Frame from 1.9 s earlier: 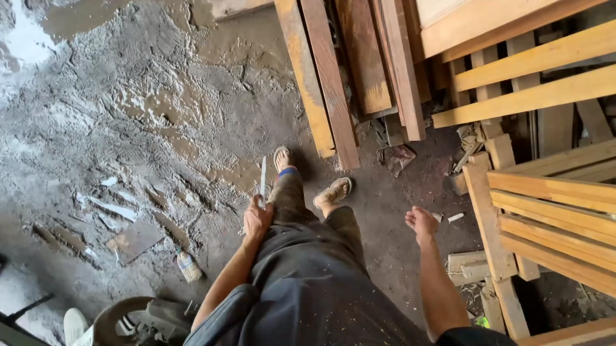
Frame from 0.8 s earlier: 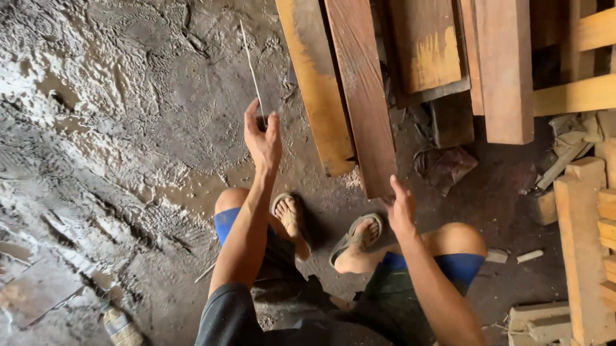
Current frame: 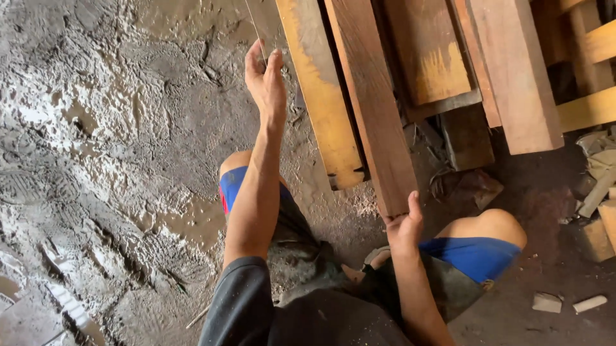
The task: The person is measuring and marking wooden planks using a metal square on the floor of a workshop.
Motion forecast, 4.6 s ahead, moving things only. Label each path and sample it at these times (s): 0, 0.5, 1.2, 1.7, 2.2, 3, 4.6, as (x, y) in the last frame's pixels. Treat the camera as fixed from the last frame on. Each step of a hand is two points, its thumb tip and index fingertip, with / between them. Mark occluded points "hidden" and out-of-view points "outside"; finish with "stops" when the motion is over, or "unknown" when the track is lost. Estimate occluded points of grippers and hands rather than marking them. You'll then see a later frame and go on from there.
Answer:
metal try square: (257, 34) (271, 37) (283, 45) (273, 31) (285, 22) (273, 25) hidden
pinkish-brown wooden beam: (372, 106) (420, 108) (426, 117) (455, 96) (473, 122) stops
reddish-brown wooden plank: hidden (366, 88) (366, 88) (366, 88) (366, 88) (365, 67) (382, 114)
left hand: (275, 52)/(260, 40) (287, 59)/(278, 48) (299, 58)/(292, 44) (288, 56)/(279, 42) (302, 57)/(293, 42) (290, 60)/(276, 43) (411, 31)/(405, 13)
right hand: (416, 192)/(408, 188) (448, 197)/(424, 189) (460, 177)/(452, 181) (490, 181)/(488, 183) (396, 163)/(409, 164) (371, 172)/(389, 142) (371, 157)/(408, 128)

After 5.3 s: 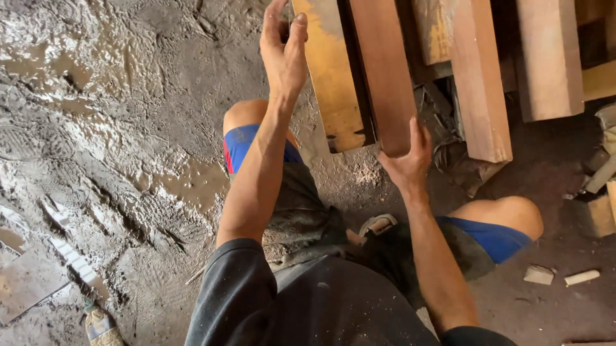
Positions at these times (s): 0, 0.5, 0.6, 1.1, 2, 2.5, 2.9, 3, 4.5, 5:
metal try square: hidden (310, 13) (308, 12) (303, 7) outside (307, 1) (311, 7) (313, 6) outside outside
reddish-brown wooden plank: (384, 77) (385, 76) (384, 75) (408, 75) (434, 76) (428, 79) (443, 86) (444, 85) (429, 57) (429, 57)
yellow plank with one dark mottled face: hidden hidden hidden (379, 68) (379, 68) (379, 68) (379, 68) (379, 68) (380, 39) (381, 45)
left hand: (299, 20)/outside (323, 11)/outside (322, 11)/outside (314, 11)/outside (311, 14)/outside (322, 19)/outside (323, 18)/outside (325, 18)/outside (313, 25)/(302, 4) (310, 34)/(298, 12)
right hand: (382, 152)/(415, 119) (374, 169)/(401, 132) (377, 169)/(405, 131) (412, 167)/(431, 129) (442, 159)/(446, 157) (416, 166)/(428, 161) (442, 154)/(446, 141) (445, 150)/(455, 147) (393, 113)/(396, 114) (391, 118)/(393, 118)

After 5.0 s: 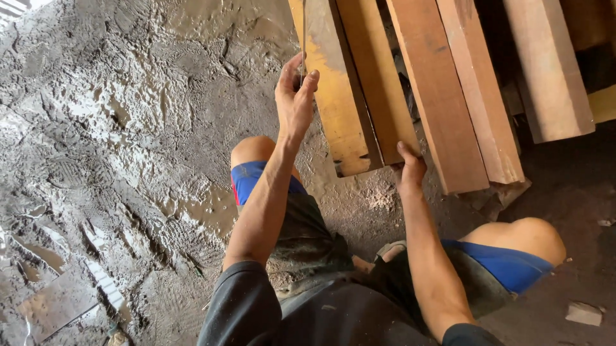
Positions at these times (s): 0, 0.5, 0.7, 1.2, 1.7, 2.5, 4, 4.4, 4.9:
metal try square: (304, 38) (276, 64) (271, 76) (285, 51) (274, 52) (250, 65) (273, 108) (283, 138) (263, 113)
yellow plank with a grey stain: (335, 88) (335, 88) (335, 88) (320, 85) (323, 83) (288, 87) (298, 103) (289, 99) (293, 104)
yellow plank with one dark mottled face: (377, 82) (315, 84) stops
left hand: (312, 76)/(304, 58) (284, 82)/(275, 66) (282, 80)/(274, 65) (294, 71)/(289, 55) (282, 79)/(278, 61) (265, 83)/(254, 70) (294, 117)/(278, 122) (300, 154)/(284, 150) (290, 153)/(268, 137)
right hand: (397, 146)/(399, 146) (384, 165)/(410, 158) (339, 173)/(369, 143) (342, 149)/(359, 140) (346, 155)/(352, 155) (321, 148)/(315, 158) (302, 159)/(315, 158) (316, 198)/(332, 191) (326, 204)/(328, 195)

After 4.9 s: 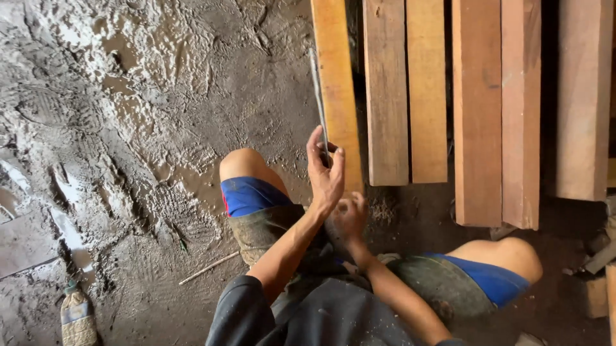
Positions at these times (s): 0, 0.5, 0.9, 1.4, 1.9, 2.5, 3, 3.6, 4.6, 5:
metal try square: (320, 104) (305, 91) (304, 79) (326, 71) (319, 69) (315, 49) (311, 70) (286, 181) (307, 129) (312, 117)
yellow plank with a grey stain: (338, 98) (341, 120) (329, 123) stops
grey-brown wooden plank: (386, 92) (386, 92) (386, 92) (393, 91) (387, 90) (357, 90) (355, 105) (358, 130) (356, 114) (356, 114)
left hand: (336, 151)/(318, 130) (321, 119)/(304, 97) (312, 101)/(300, 88) (334, 88)/(325, 79) (328, 98)/(317, 87) (326, 86)/(317, 77) (321, 99)/(314, 86) (298, 208)/(286, 179) (313, 169)/(302, 137) (314, 155)/(307, 125)
right hand: (340, 205)/(344, 196) (356, 195)/(367, 195) (342, 199)/(348, 196) (405, 169)/(398, 167) (402, 169)/(397, 165) (377, 186)/(377, 190) (369, 171)/(377, 175) (358, 162)/(365, 163) (353, 150)/(351, 128) (403, 160)/(432, 135)

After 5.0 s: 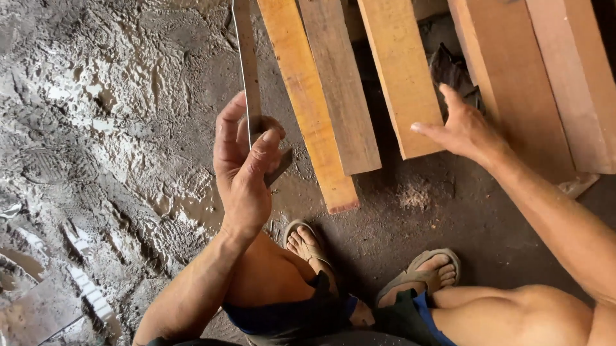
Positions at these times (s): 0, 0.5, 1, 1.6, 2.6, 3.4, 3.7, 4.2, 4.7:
metal try square: (250, 82) (259, 72) (265, 61) (262, 65) (242, 101) (269, 87) (301, 84) (293, 109) (293, 109)
yellow plank with one dark mottled face: (401, 79) (402, 69) (397, 59) (401, 65) (375, 77) (409, 88) (409, 75) (424, 71) (442, 76)
left hand: (268, 136)/(250, 98) (276, 125)/(261, 94) (280, 125)/(264, 93) (278, 125)/(261, 91) (262, 155)/(243, 112) (284, 124)/(274, 105) (329, 105)/(312, 96) (404, 105)/(375, 100) (430, 89)/(410, 104)
right hand: (413, 124)/(444, 84) (429, 113)/(424, 114) (418, 134)/(421, 133) (411, 125)/(436, 108) (395, 129)/(410, 125) (421, 124)/(435, 126) (424, 123)/(435, 126) (472, 110)/(424, 113) (469, 120)/(441, 114)

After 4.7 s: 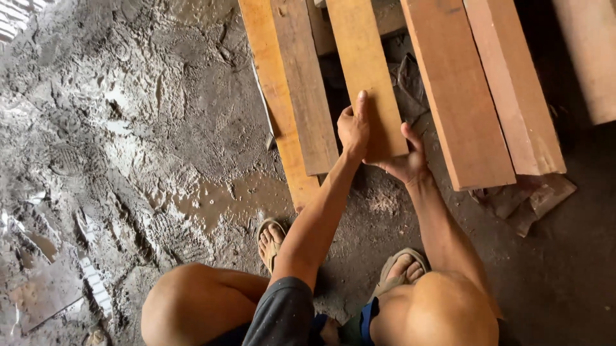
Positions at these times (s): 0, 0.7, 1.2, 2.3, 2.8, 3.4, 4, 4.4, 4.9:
yellow plank with one dark mottled face: (367, 81) (348, 101) (354, 123) (332, 122) stops
left hand: (366, 94)/(361, 109) (345, 140)/(363, 145) (388, 166)/(353, 139) (366, 160)/(353, 141) (387, 241)/(417, 223) (375, 260)/(399, 224) (381, 262)/(400, 224) (378, 258)/(399, 224) (384, 263)/(396, 226)
right hand: (403, 124)/(379, 118) (384, 188)/(377, 172) (379, 171)/(364, 181) (455, 227)/(451, 214) (379, 69)/(384, 57) (392, 78)/(397, 67) (406, 67)/(406, 71) (382, 108)/(402, 88) (380, 94)/(390, 64)

